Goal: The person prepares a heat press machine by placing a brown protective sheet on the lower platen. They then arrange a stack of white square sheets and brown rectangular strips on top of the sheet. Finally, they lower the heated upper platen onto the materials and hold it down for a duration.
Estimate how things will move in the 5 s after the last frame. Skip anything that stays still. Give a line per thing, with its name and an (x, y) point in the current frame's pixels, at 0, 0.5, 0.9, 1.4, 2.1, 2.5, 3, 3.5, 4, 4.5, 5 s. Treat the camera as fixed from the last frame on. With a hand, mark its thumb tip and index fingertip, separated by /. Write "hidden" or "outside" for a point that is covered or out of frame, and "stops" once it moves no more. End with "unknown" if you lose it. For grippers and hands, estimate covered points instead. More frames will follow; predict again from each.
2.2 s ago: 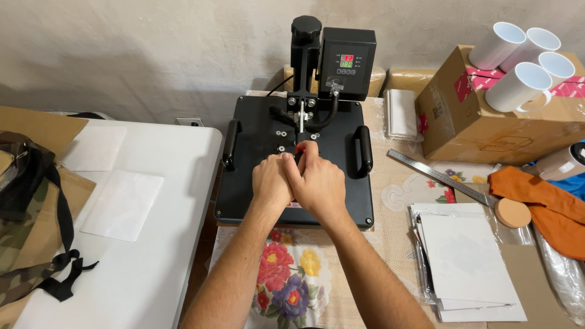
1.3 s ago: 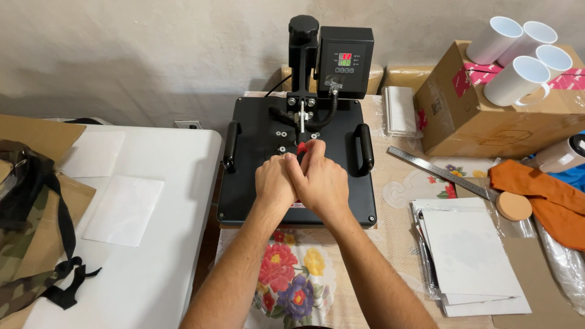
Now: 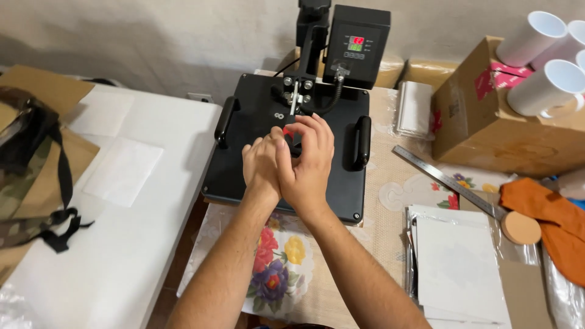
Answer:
black heat press lever handle with red mark: (290, 139) (283, 140) (285, 138) (283, 142) (279, 129) (277, 132) (280, 137) (277, 138) (283, 142) stops
left hand: (290, 157)/(276, 134) (274, 157)/(277, 159) (271, 157)/(275, 158) (272, 157)/(277, 162) (265, 138)/(268, 116) (249, 142)/(252, 115) (234, 117)/(215, 102) (231, 115)/(223, 107) (231, 116)/(223, 112) stops
right hand: (280, 140)/(287, 128) (268, 145)/(274, 139) (266, 147)/(270, 138) (264, 150)/(269, 140) (265, 138)/(278, 121) (261, 139)/(279, 128) (227, 176)/(259, 143) (224, 185)/(255, 151) (246, 190)/(253, 156) stops

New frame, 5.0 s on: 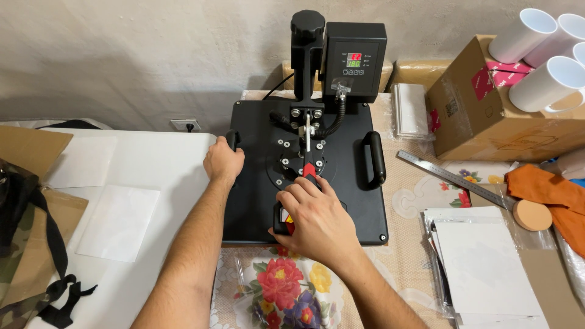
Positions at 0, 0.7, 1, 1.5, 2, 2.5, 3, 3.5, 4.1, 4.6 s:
right hand: (279, 238)/(279, 202) (281, 238)/(281, 201) (283, 241)/(284, 213) (289, 238)/(296, 226) (284, 224)/(297, 223) stops

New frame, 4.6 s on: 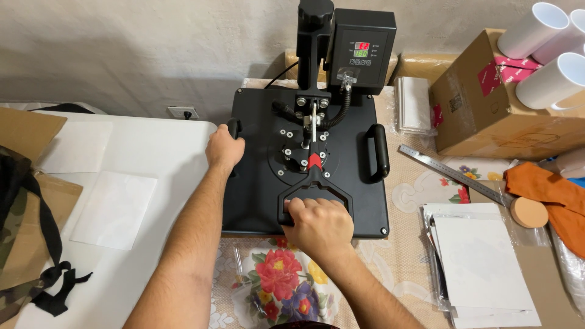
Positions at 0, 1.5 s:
right hand: (288, 212)/(301, 215) (300, 218)/(315, 224)

